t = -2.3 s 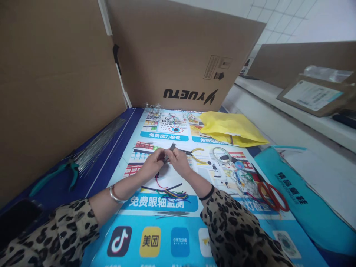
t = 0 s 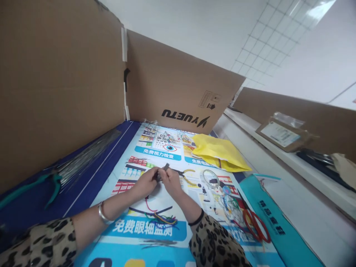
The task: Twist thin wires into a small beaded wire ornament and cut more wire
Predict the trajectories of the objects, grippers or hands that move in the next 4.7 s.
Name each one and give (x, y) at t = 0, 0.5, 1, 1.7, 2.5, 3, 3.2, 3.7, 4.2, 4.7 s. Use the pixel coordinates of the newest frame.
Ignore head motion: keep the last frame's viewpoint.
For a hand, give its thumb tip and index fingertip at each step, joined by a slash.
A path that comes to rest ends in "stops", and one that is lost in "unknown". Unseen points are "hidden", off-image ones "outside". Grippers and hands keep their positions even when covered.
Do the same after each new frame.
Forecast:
left hand: (154, 181)/(163, 174) (152, 183)/(163, 173) (151, 184)/(161, 173) (153, 181)/(161, 173) (120, 158)/(134, 155) (100, 232)/(92, 236) outside/(84, 266) outside (117, 208)/(117, 211) (151, 177)/(153, 179)
right hand: (160, 169)/(160, 176) (160, 171)/(159, 175) (159, 172)/(157, 176) (156, 174)/(156, 177) (157, 176)/(157, 180) (157, 176)/(157, 179) (158, 175)/(158, 178) (157, 174)/(158, 180) (157, 175)/(159, 183) (158, 175)/(156, 182)

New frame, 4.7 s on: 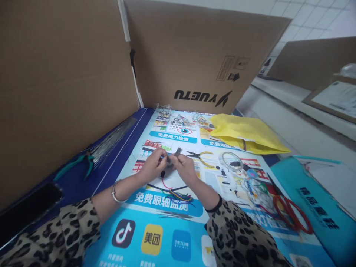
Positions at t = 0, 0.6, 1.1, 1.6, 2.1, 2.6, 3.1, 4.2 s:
bundle of short cut silver wires: (177, 154) (180, 153) (177, 154) (173, 157) (171, 157) (160, 150) (163, 151) (163, 146)
left hand: (165, 158)/(166, 160) (166, 158)/(168, 159) (167, 156)/(171, 153) (175, 163)/(177, 156) (169, 158)/(174, 158) (163, 151)/(165, 154) (165, 154)/(165, 159) (163, 152)/(164, 156)
right hand: (171, 156)/(170, 163) (174, 155)/(174, 160) (172, 157)/(174, 164) (174, 164)/(169, 165) (170, 163)/(167, 163) (171, 163)/(167, 161) (174, 161)/(172, 149) (169, 179)/(171, 178)

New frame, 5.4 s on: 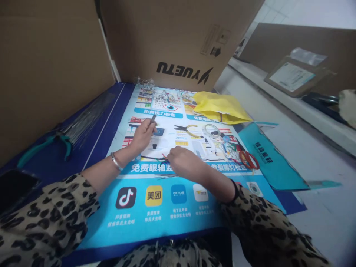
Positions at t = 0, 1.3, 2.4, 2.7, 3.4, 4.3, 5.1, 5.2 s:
bundle of short cut silver wires: (152, 120) (157, 124) (168, 139) (167, 140) (172, 148) (163, 148) (164, 150) (165, 150)
bunch of multicolored wires: (166, 158) (209, 141) (209, 147) stops
left hand: (153, 125)/(155, 130) (159, 130)/(160, 132) (163, 141)/(170, 142) (163, 143)/(167, 144) (166, 149)/(170, 146) (151, 146)/(155, 138) (151, 151)/(156, 149) (150, 151)/(155, 151)
right hand: (169, 163)/(170, 162) (214, 143)/(212, 142) (176, 146)/(173, 130) (175, 148)/(173, 131) (175, 148)/(172, 151) (176, 151)/(174, 156) stops

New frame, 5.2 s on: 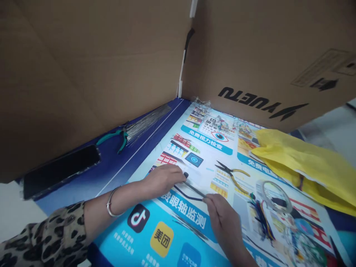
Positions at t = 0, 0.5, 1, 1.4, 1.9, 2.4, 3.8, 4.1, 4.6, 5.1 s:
bundle of short cut silver wires: (194, 189) (171, 170) (165, 171) (165, 171) (168, 172) (180, 181) (177, 181) stops
left hand: (178, 181)/(183, 183) (157, 165)/(164, 167) (150, 165)/(157, 165) (155, 173)/(161, 165) (159, 170)/(162, 169) (173, 178)/(173, 180) (164, 179)/(168, 178) stops
right hand: (207, 199)/(201, 200) (199, 203)/(195, 206) (198, 204)/(195, 206) (200, 201)/(197, 206) (202, 200)/(199, 204) (193, 195)/(189, 196) (187, 192)/(187, 195) (187, 190)/(188, 182) (188, 189)/(187, 186) (188, 189)/(187, 191)

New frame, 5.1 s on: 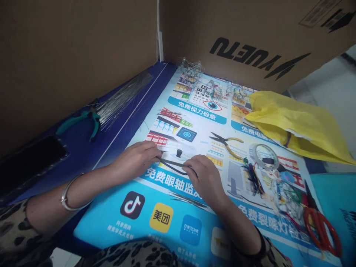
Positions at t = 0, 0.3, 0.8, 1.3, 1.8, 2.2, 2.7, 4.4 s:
left hand: (158, 158)/(160, 159) (158, 157)/(159, 160) (159, 159)/(159, 161) (160, 160)/(161, 161) (158, 161)/(160, 161) (153, 161)/(155, 159) (156, 160)/(156, 161) (152, 154)/(158, 151)
right hand: (185, 166)/(184, 167) (185, 166)/(184, 168) (185, 167)/(184, 170) (184, 167)/(183, 169) (188, 171)/(183, 167) (188, 173)/(190, 169) (188, 170)/(189, 169) (197, 168)/(194, 167)

